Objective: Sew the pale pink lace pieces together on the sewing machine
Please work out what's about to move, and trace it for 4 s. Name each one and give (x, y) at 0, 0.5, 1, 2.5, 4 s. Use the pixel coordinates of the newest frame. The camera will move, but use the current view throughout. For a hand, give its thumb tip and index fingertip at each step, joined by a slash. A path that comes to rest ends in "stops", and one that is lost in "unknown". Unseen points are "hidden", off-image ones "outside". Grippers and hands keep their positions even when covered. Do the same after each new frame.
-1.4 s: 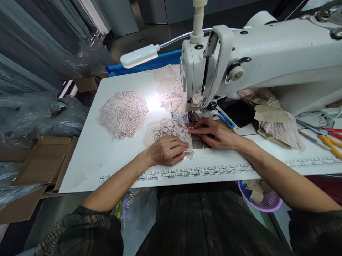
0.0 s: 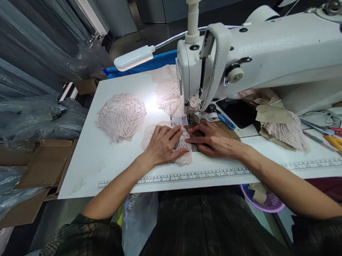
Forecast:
pale pink lace piece: (168, 141) (168, 139) (169, 133) (168, 134) (170, 137)
left hand: (188, 152)/(184, 134) (190, 146)/(185, 130) (188, 141)/(188, 126) (188, 141)/(188, 127) (191, 146)/(186, 130)
right hand: (198, 145)/(185, 142) (197, 145)/(187, 141) (197, 140)/(188, 136) (197, 141)/(186, 137) (197, 142)/(188, 139)

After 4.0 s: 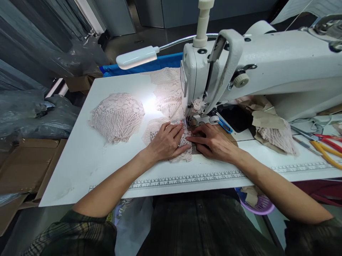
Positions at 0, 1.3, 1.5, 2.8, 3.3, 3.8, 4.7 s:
pale pink lace piece: (169, 139) (168, 136) (168, 136) (167, 137) (168, 134) (169, 132) (169, 129)
left hand: (189, 148)/(184, 132) (188, 143)/(188, 129) (188, 142)/(188, 129) (190, 143)/(189, 129) (188, 136)/(188, 123) (186, 152)/(186, 144) (182, 139)/(184, 138)
right hand: (196, 145)/(186, 142) (196, 143)/(187, 139) (196, 143)/(187, 139) (196, 143)/(186, 138) (194, 137)/(186, 132) (205, 131)/(198, 128) (199, 146)/(187, 142)

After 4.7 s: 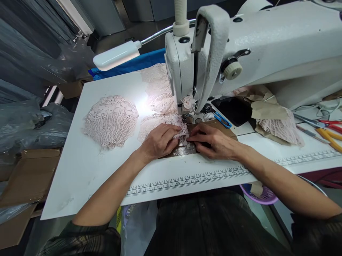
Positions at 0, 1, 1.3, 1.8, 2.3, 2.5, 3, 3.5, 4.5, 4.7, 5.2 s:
blue thread snips: (221, 119) hidden hidden (218, 121) (193, 130) (188, 130) (185, 131) (192, 126) (222, 121) stops
left hand: (178, 139)/(180, 138) (185, 149)/(186, 147) (186, 150)/(187, 148) (182, 141)/(178, 125) (182, 139)/(178, 121) (181, 138)/(178, 121) (181, 139)/(178, 120) (185, 148)/(184, 128) (183, 144)/(187, 139) (182, 142)/(185, 141) (182, 147)/(185, 142)
right hand: (197, 145)/(184, 142) (211, 122)/(201, 126) (213, 117)/(205, 115) (219, 109)/(218, 118) (192, 134)/(197, 143) (187, 135)/(192, 137) (184, 134)/(191, 136) (193, 130)/(196, 135) (197, 134)/(185, 129) (197, 134)/(185, 129) (197, 137)/(185, 133)

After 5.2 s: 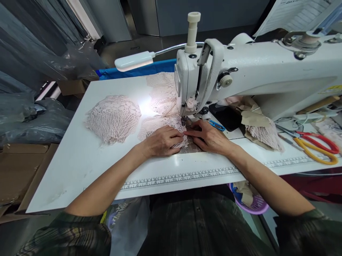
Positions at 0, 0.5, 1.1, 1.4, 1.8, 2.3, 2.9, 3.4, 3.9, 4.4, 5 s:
left hand: (181, 146)/(183, 141) (179, 144)/(183, 138) (181, 137)/(184, 133) (177, 129)/(179, 128) (179, 136)/(180, 136) (178, 134)/(181, 135) (182, 139)/(183, 138) (182, 139)/(184, 138) (182, 139)/(184, 139) (183, 144)/(185, 140) (183, 142)/(184, 140)
right hand: (194, 138)/(183, 134) (190, 134)/(183, 130) (201, 129)/(195, 126) (197, 133)/(189, 131) (193, 139)/(183, 135) (192, 139)/(182, 135) (195, 142)/(183, 140) (195, 134)/(184, 130) (194, 137)/(184, 134) stops

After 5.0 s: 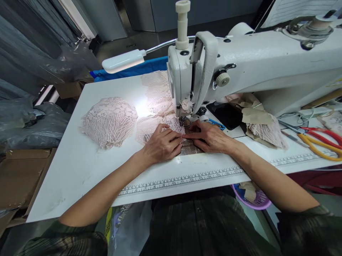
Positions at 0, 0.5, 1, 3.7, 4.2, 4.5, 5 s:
pale pink lace piece: (161, 130) (160, 129) (159, 130) (156, 108) stops
pale pink lace piece: (112, 122) (112, 122) (112, 122) (109, 120) (144, 144) (159, 151) (183, 187)
left hand: (182, 144)/(183, 141) (181, 144)/(183, 138) (180, 142)/(181, 133) (127, 134)/(123, 132) (161, 163)/(162, 154) (146, 135)/(144, 129) (195, 181)/(195, 178)
right hand: (194, 139)/(182, 137) (192, 138)/(182, 133) (189, 136)/(182, 128) unknown

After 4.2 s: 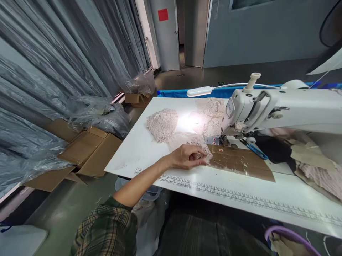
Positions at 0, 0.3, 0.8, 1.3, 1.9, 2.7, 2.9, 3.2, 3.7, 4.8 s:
pale pink lace piece: (190, 145) (198, 156) (221, 190) (211, 164) (203, 153) stops
left hand: (204, 162)/(203, 157) (193, 139)/(191, 135) (236, 183)/(235, 183) (200, 147)/(200, 142) (219, 170)/(224, 151) (219, 160)/(222, 157) (219, 159)/(217, 159) (219, 157)/(221, 156) (218, 158)/(219, 159) (217, 158)/(217, 160)

